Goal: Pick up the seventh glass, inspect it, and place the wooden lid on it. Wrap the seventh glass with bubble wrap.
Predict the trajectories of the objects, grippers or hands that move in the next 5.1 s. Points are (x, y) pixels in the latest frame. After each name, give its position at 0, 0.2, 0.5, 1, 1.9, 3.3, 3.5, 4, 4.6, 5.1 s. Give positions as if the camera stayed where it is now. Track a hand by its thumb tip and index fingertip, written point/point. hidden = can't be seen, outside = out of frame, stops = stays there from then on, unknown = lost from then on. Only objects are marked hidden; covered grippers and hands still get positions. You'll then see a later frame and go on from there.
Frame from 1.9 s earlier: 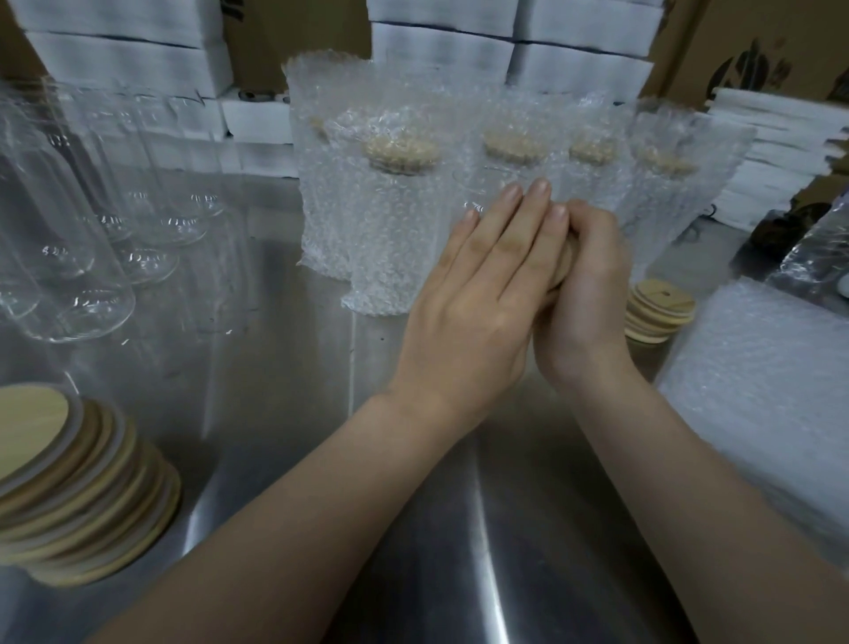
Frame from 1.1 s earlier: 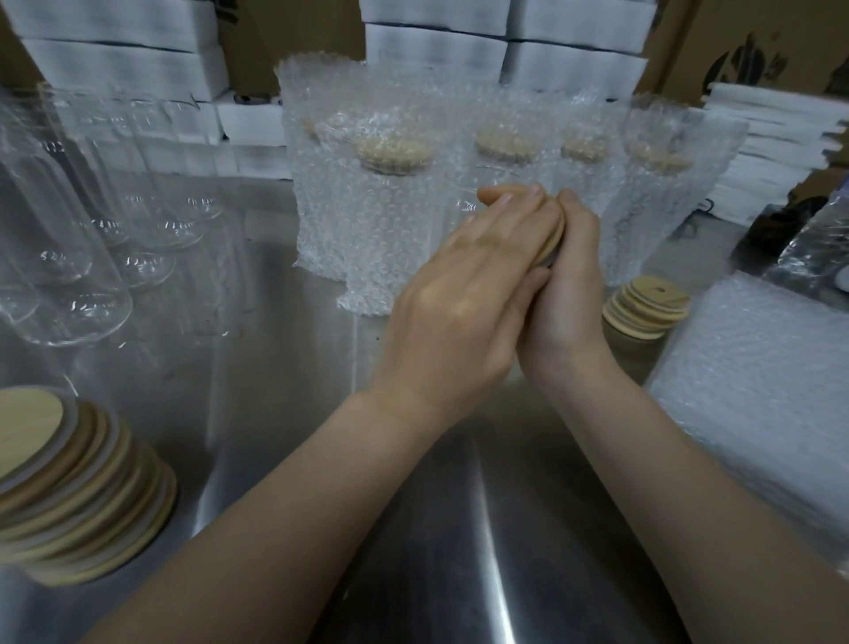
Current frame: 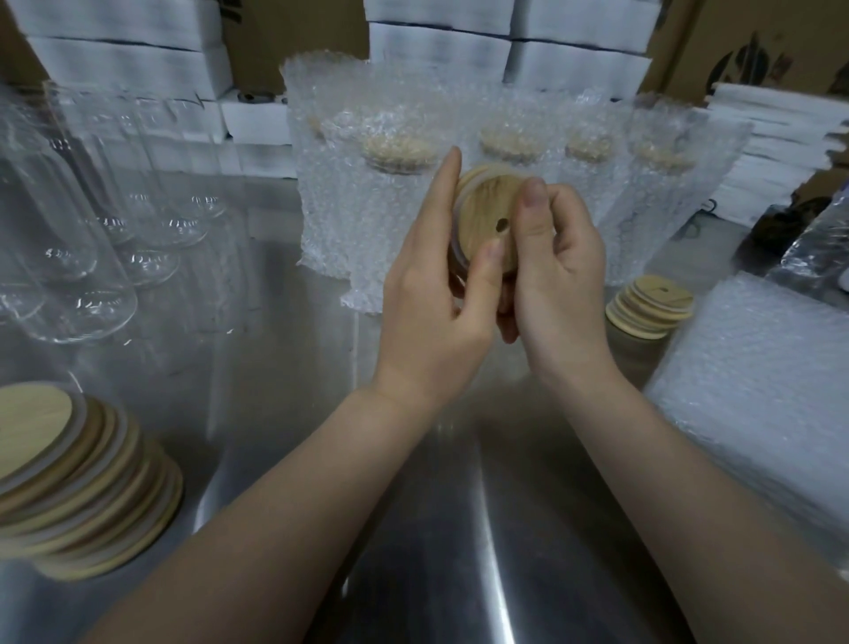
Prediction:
clear glass tumbler: (475, 276) (479, 287) (471, 294) (519, 247) (506, 230) (489, 261) (489, 258) (472, 252) (483, 264) (490, 256)
round wooden lid with hole: (495, 223) (493, 221) (472, 233) (615, 191) (580, 166) (529, 199) (525, 201) (498, 188) (499, 188) (508, 180)
bubble wrap bag: (759, 374) (759, 374) (759, 374) (759, 374) (759, 374) (759, 374) (759, 374) (759, 374) (759, 374) (710, 362)
left hand: (485, 235)/(443, 161) (487, 224)/(456, 176) (420, 197)/(466, 210) (512, 277)/(428, 215) (511, 306)/(444, 189) (501, 320)/(467, 212) (499, 320)/(462, 211) (521, 296)/(427, 197) (530, 304)/(435, 213) (508, 288)/(448, 249)
right hand: (527, 180)/(511, 222) (542, 181)/(507, 223) (512, 191)/(493, 216) (647, 183)/(644, 188) (564, 171)/(584, 127) (543, 195)/(516, 162) (537, 196)/(516, 160) (540, 184)/(533, 136) (671, 257)/(685, 228) (687, 304)/(693, 292)

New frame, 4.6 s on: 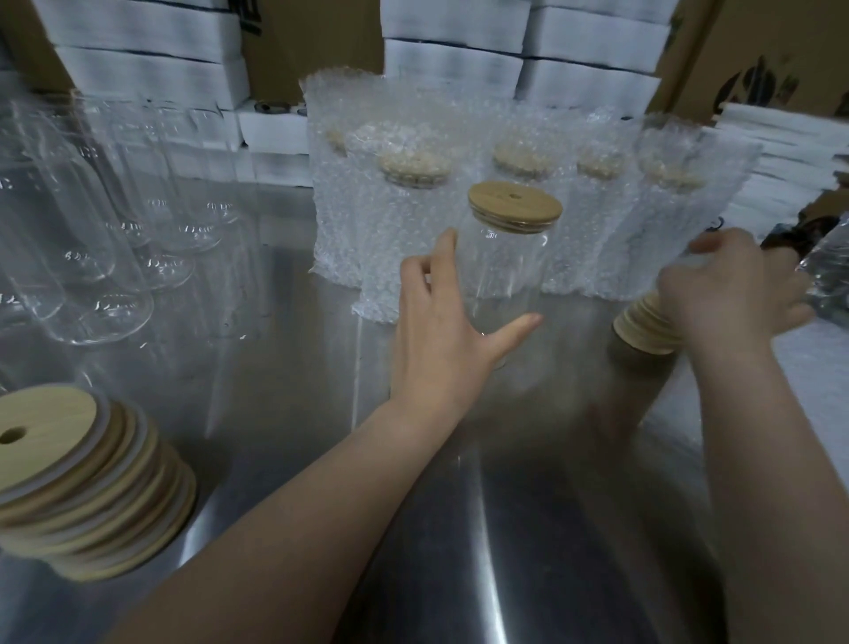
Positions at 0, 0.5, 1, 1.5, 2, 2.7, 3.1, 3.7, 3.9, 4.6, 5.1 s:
clear glass tumbler: (497, 279) (504, 270) (498, 259) (498, 259) (498, 259) (498, 259) (498, 259) (498, 259) (498, 259) (584, 194) (620, 200)
round wooden lid with hole: (515, 204) (523, 197) (517, 188) (517, 188) (517, 188) (517, 188) (517, 188) (517, 188) (517, 188) (703, 131) (766, 139)
bubble wrap bag: (809, 385) (721, 381) (716, 372) (664, 359) (590, 347) (565, 358) (565, 348) (557, 328) (566, 339) (556, 331) (553, 333)
left hand: (540, 318)/(449, 226) (519, 301)/(460, 261) (481, 298)/(461, 284) (584, 333)/(569, 310) (546, 347)/(547, 312) (550, 348)/(532, 329) (500, 326)/(507, 321) (501, 329)/(546, 314) (536, 332)/(546, 302) (589, 363)/(554, 299) (562, 326)/(515, 266)
right hand: (681, 274)/(695, 246) (695, 321)/(701, 309) (716, 313)/(711, 288) (652, 251)/(667, 216) (590, 247)/(599, 229) (504, 319)/(515, 318) (558, 314)/(531, 304) (613, 246)/(584, 210) (529, 199)/(554, 150) (651, 139)/(701, 131) (709, 150)/(731, 141)

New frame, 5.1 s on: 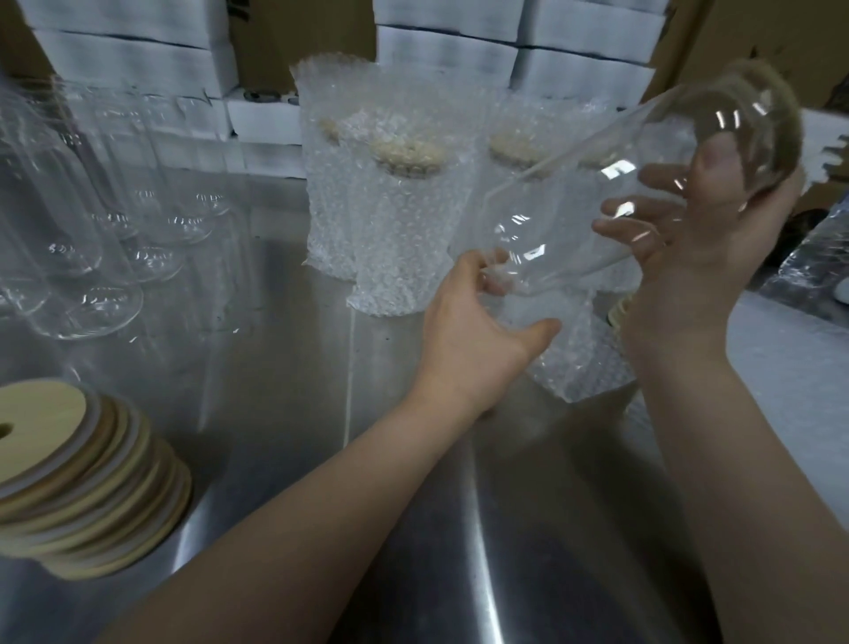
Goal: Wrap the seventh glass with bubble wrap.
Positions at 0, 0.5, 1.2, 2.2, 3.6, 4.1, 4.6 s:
clear glass tumbler: (621, 189) (601, 217) (577, 236) (520, 251) (522, 254) (513, 289) (505, 289)
round wooden lid with hole: (767, 126) (704, 125) (656, 150) (555, 168) (556, 182) (535, 200) (529, 201)
bubble wrap bag: (564, 319) (560, 315) (535, 302) (497, 283) (503, 267) (524, 261) (518, 263)
left hand: (559, 317)/(513, 257) (529, 320)/(493, 241) (561, 340)/(456, 250) (538, 270)/(447, 183) (548, 306)/(462, 232) (541, 328)/(466, 241) (507, 250)/(465, 245)
right hand: (709, 138)/(729, 129) (606, 181)/(688, 127) (591, 183)/(662, 141) (505, 217)/(565, 146) (494, 229)/(564, 178) (650, 173)/(634, 138) (571, 210)/(557, 181)

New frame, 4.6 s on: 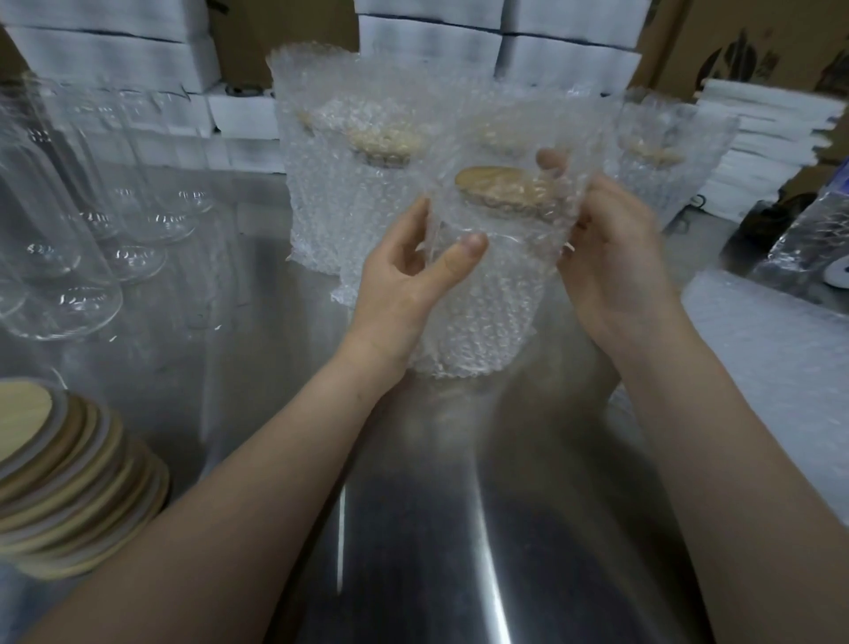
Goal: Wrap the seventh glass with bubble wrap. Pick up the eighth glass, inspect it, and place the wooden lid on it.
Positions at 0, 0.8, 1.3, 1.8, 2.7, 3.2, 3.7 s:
clear glass tumbler: (488, 279) (489, 284) (492, 282) (482, 267) (502, 242) (485, 225) (485, 225)
round wooden lid with hole: (507, 189) (509, 192) (516, 193) (495, 173) (527, 164) (504, 156) (504, 156)
bubble wrap bag: (497, 252) (492, 259) (492, 270) (482, 259) (504, 221) (490, 201) (490, 201)
left hand: (484, 239)/(445, 236) (440, 176)/(453, 135) (432, 224)/(437, 212) (435, 234)/(449, 186) (406, 285)/(439, 290) (440, 309)/(469, 326) unknown
right hand: (551, 196)/(534, 168) (569, 193)/(569, 144) (559, 214)/(580, 201) (541, 185)/(529, 185) (465, 204)/(558, 175) (440, 134)/(515, 47) unknown

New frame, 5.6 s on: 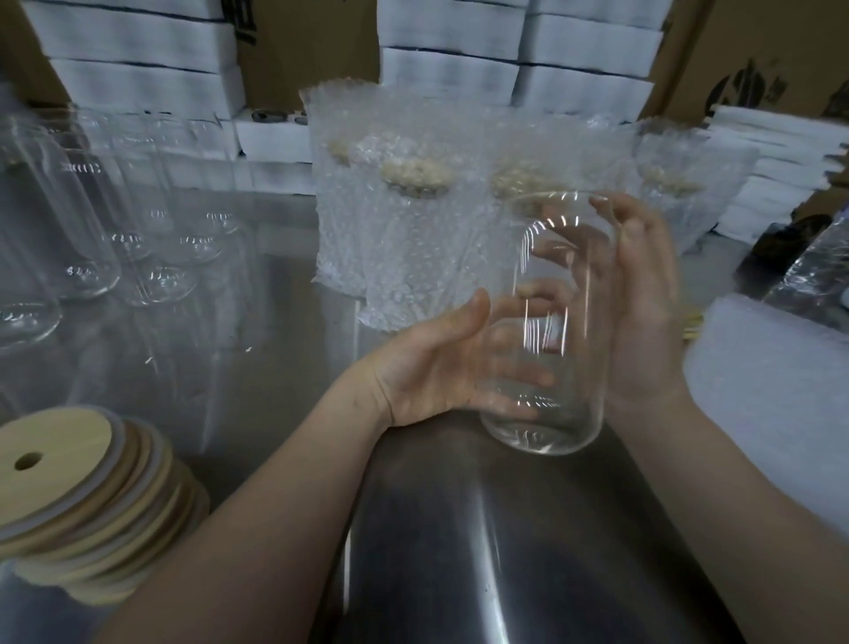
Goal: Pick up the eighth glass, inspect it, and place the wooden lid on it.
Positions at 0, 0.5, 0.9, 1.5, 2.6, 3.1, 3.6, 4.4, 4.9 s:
clear glass tumbler: (550, 323) (512, 307) (518, 300) (480, 302) (481, 309) (485, 306) (499, 296) (495, 311) (503, 301)
left hand: (510, 304)/(564, 316) (526, 296)/(517, 290) (533, 247)/(508, 256) (484, 254)/(481, 259) (452, 230)/(481, 247) (417, 231)/(493, 263) (505, 239)/(480, 215) (416, 229)/(470, 224) (546, 257)/(478, 212)
right hand: (621, 223)/(593, 205) (562, 244)/(553, 218) (561, 239)/(582, 210) (552, 237)/(518, 211) (543, 253)/(505, 222) (547, 240)/(494, 226) (545, 240)/(514, 214) (559, 234)/(481, 243) (573, 242)/(508, 229)

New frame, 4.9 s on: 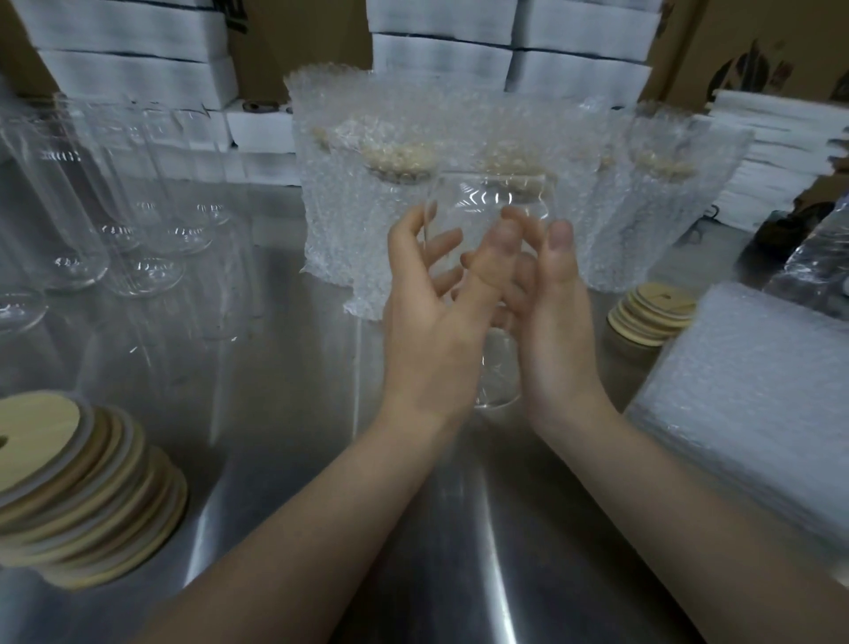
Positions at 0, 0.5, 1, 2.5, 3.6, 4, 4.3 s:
clear glass tumbler: (486, 288) (491, 302) (482, 297) (449, 271) (365, 252) (364, 268) (362, 263)
left hand: (516, 238)/(456, 196) (415, 225)/(466, 221) (411, 211)/(470, 211) (520, 287)/(429, 206) (280, 196)/(345, 210) (278, 220)/(379, 234) (282, 218)/(401, 230)
right hand: (550, 224)/(489, 214) (517, 242)/(486, 251) (543, 216)/(491, 201) (536, 229)/(496, 190) (414, 351)/(424, 247) (410, 319)/(411, 240) (438, 285)/(423, 221)

